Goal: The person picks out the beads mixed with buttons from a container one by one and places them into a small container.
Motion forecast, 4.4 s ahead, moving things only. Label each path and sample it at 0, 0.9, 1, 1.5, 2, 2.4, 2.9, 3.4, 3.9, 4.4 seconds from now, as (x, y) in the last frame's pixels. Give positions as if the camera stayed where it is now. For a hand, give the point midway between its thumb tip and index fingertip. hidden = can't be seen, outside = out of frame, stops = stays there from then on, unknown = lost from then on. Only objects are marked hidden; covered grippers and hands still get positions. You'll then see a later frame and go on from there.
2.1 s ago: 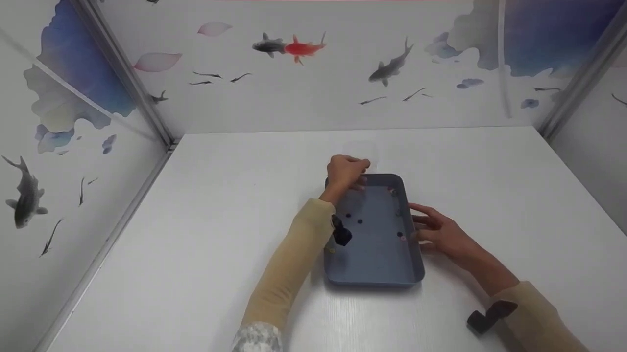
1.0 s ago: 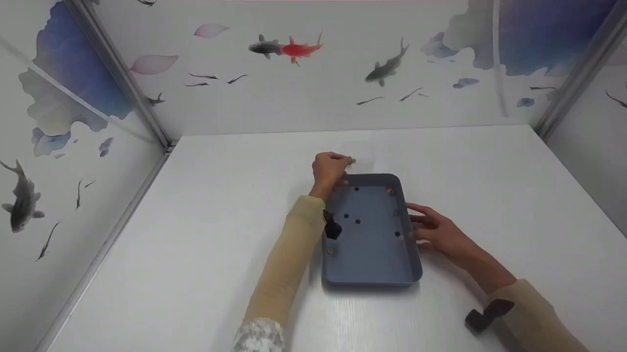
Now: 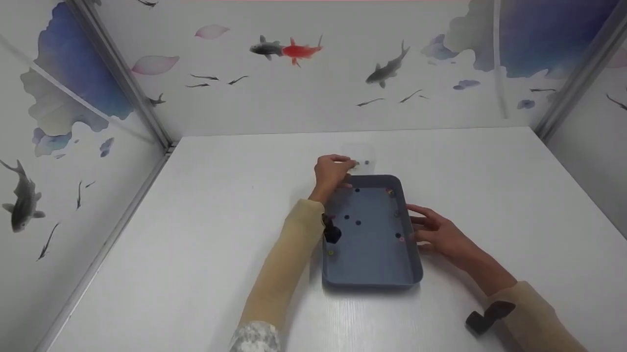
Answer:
left hand: (357, 164) (376, 173) (379, 175) (389, 182) (391, 185) (391, 189) (393, 191) (395, 194) stops

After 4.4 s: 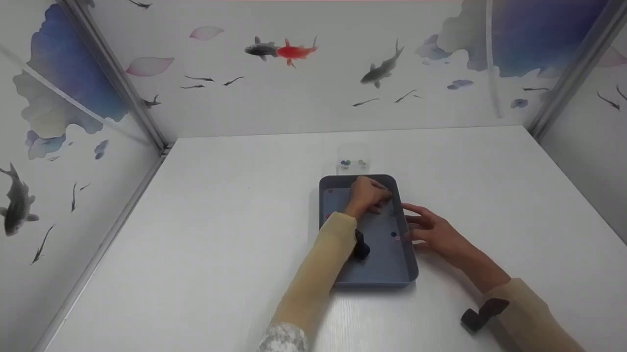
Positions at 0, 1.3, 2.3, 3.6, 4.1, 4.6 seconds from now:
light green bead: (389, 196) (378, 174) (349, 160) (349, 163) (355, 166) (360, 162)
left hand: (392, 195) (381, 175) (352, 161) (349, 162) (359, 168) (367, 177)

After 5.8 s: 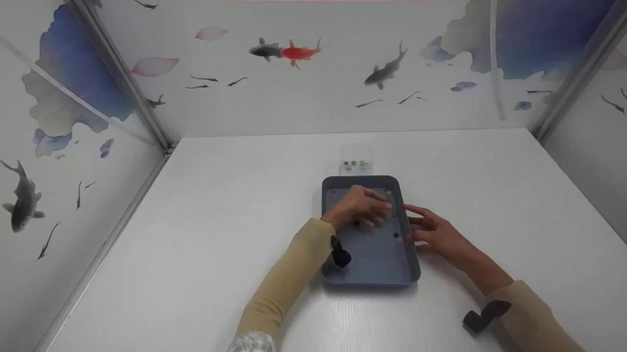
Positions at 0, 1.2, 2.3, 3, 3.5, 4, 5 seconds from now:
pale translucent bead: (394, 213) (395, 214) (394, 212) (389, 194) (376, 178) (366, 165) (352, 162)
left hand: (392, 207) (398, 215) (395, 213) (390, 196) (379, 179) (369, 166) (355, 163)

